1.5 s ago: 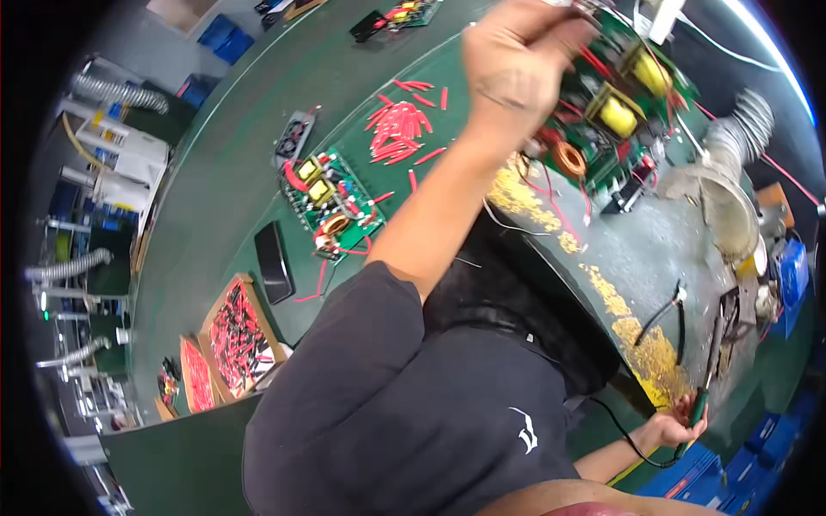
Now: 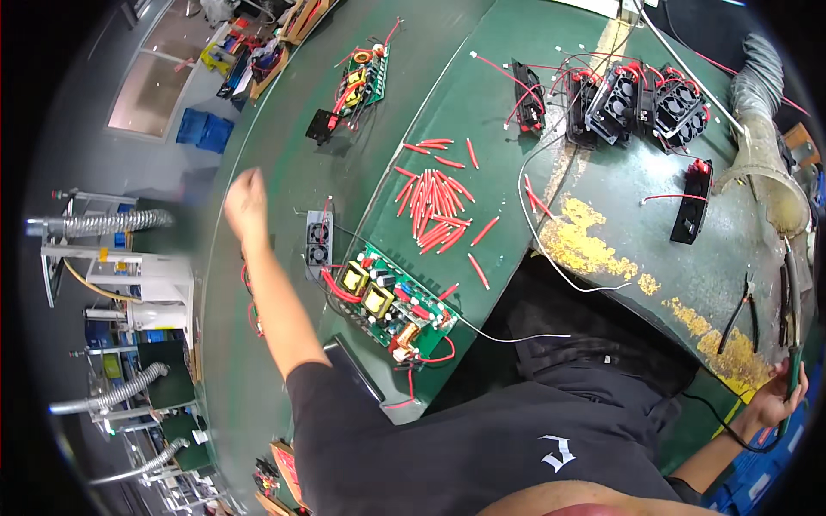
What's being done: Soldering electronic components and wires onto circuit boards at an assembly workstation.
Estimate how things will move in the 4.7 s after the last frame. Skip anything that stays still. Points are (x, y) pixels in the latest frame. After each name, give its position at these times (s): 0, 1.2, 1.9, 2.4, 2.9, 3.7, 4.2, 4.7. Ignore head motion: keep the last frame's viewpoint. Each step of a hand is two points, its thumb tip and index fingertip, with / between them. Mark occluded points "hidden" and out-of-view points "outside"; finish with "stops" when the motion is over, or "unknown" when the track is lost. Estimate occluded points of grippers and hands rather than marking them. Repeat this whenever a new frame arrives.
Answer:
green-handled soldering iron: (794, 342) (775, 384) (771, 365) (763, 362) (764, 369) (765, 369) (765, 369) (768, 385)
green circuit board with fan panel: (361, 81) (356, 97) (651, 218) (744, 352) (720, 297) (703, 292) (685, 286) (695, 299)
left hand: (257, 173)/(253, 172) (307, 118)/(315, 115) (268, 110)/(281, 125) (752, 317)/(737, 294) (737, 249)/(732, 236) (734, 237)/(728, 208) (749, 239)/(737, 215) (750, 251)/(746, 235)
right hand: (796, 389)/(801, 362) (770, 430)/(779, 406) (771, 408)/(776, 384) (764, 404)/(768, 381) (762, 411)/(767, 387) (765, 410)/(769, 386) (765, 411)/(769, 387) (770, 420)/(775, 400)

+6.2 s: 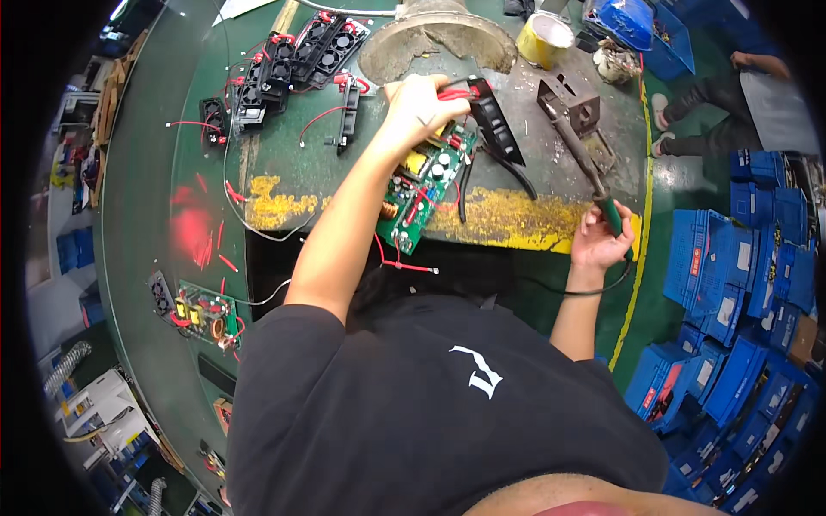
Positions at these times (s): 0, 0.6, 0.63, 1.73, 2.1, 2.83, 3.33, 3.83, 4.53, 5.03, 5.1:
green-handled soldering iron: (599, 190) (592, 186) (592, 185) (612, 197) (621, 185) (624, 111) (642, 174) (573, 247) (544, 226) stops
green circuit board with fan panel: (425, 178) (412, 169) (412, 169) (427, 175) (435, 159) (420, 138) stops
silver solder wire: (271, 295) (271, 295) (271, 295) (271, 295) (271, 295) (322, 272) (178, 142) (461, 165) (456, 153) stops
left hand: (468, 104)/(446, 94) (446, 91)/(426, 91) (447, 91)/(423, 91) (467, 91)/(463, 82) (463, 86)/(455, 78) (280, 308)/(268, 297) (148, 191)/(147, 171) (432, 163)/(438, 154) (433, 156)/(442, 143) (438, 152)/(443, 142) (438, 152)/(443, 143)
right hand: (631, 221)/(618, 205) (623, 215)/(612, 199) (623, 215)/(612, 199) (636, 223)/(627, 205) (643, 209)/(631, 195) (658, 149)/(633, 125) (667, 209)/(647, 189) (610, 290)/(596, 265) (581, 256)/(567, 239) stops

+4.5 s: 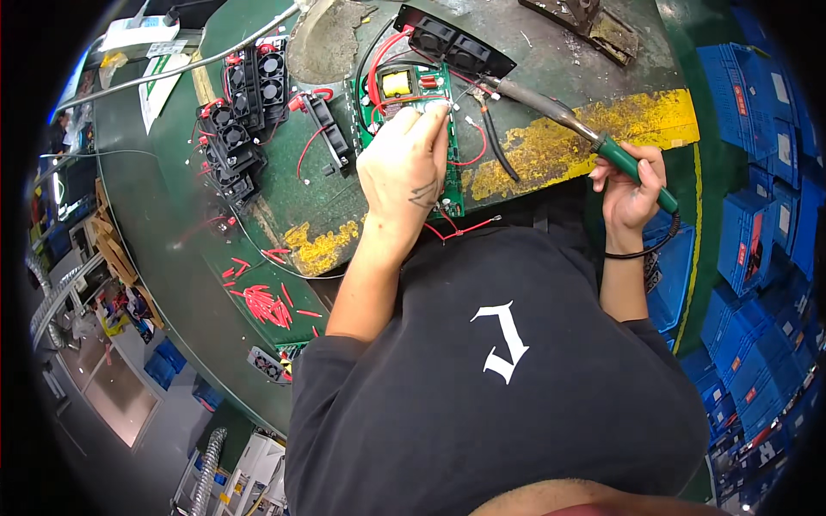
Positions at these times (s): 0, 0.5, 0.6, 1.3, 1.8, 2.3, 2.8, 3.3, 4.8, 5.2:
left hand: (443, 125)/(444, 107) (445, 117)/(445, 105) (446, 118)/(446, 106) (449, 118)/(446, 106) (448, 117)/(445, 111) (455, 117)/(452, 107) (460, 114)/(456, 106) (458, 113)/(455, 108) (445, 122)/(444, 111) unknown

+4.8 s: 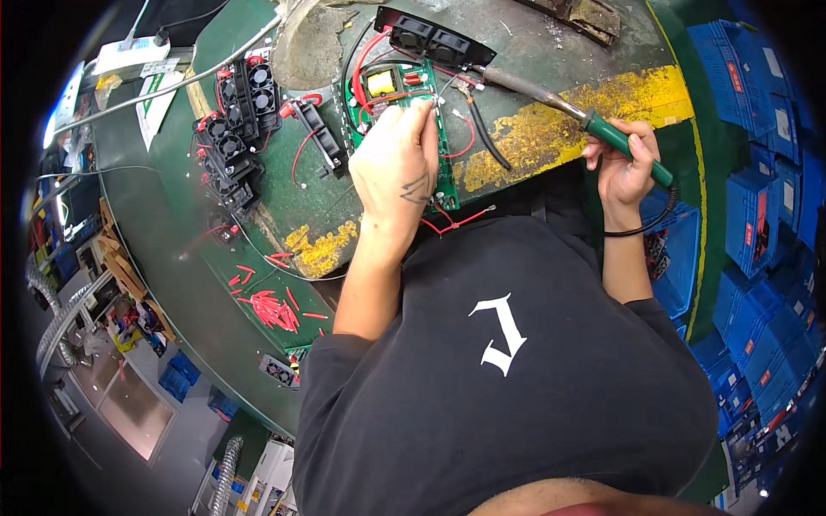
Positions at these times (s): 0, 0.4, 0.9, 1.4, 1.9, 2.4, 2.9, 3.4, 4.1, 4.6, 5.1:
green-handled soldering iron: (581, 116) (582, 118) (590, 125) (596, 115) (588, 115) (589, 117) (605, 114) (604, 84) (603, 93) (606, 83) (612, 75)
green circuit board with fan panel: (398, 98) (398, 98) (398, 98) (398, 98) (398, 98) (398, 98) (398, 98) (398, 98) (434, 126) (430, 143) (398, 154)
silver solder wire: (447, 85) (445, 85) (443, 85) (456, 75) (448, 78) (413, 92) (244, 215) hidden hidden hidden hidden
right hand: (634, 136)/(612, 123) (634, 137)/(613, 125) (642, 147)/(621, 132) (649, 137)/(626, 124) (643, 134)/(620, 122) (644, 137)/(621, 125) (655, 134)/(632, 119) (656, 111)/(633, 95) (656, 117)/(632, 102) (657, 115)/(633, 95) (661, 108)/(637, 89)

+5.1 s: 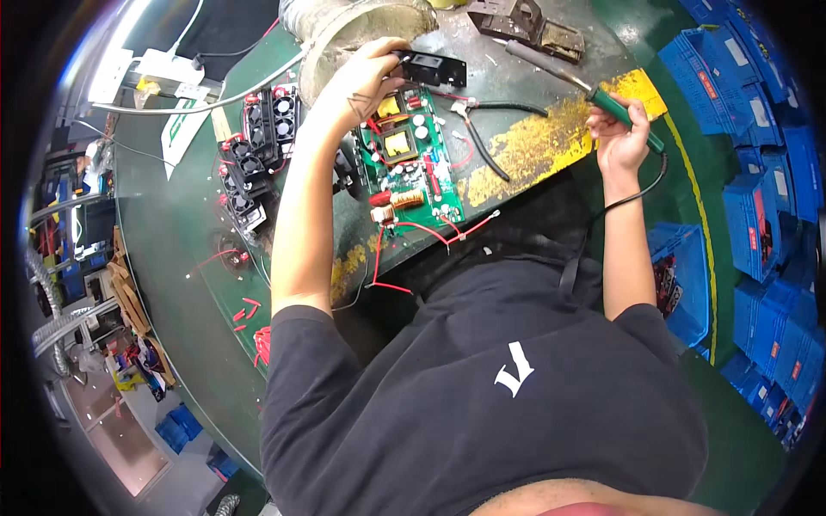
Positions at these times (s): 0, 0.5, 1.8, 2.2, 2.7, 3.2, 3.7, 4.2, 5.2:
green-handled soldering iron: (587, 90) (598, 113) (601, 101) (608, 107) (608, 111) (607, 111) (583, 148) (532, 148) (526, 152)
left hand: (402, 80)/(394, 69) (393, 89)/(382, 86) (396, 100)/(397, 90) (395, 106)/(400, 98) (395, 110)/(406, 88) (402, 108)/(402, 100) (404, 106)/(398, 99) (401, 107)/(399, 99) (406, 107)/(405, 96)
right hand: (635, 107)/(611, 97) (648, 128)/(625, 117) (650, 120)/(625, 106) (659, 129)/(633, 108) (660, 131)/(631, 109) (660, 132)/(632, 110) (644, 174)/(620, 144) (579, 176)/(564, 149) (564, 179)/(556, 156)

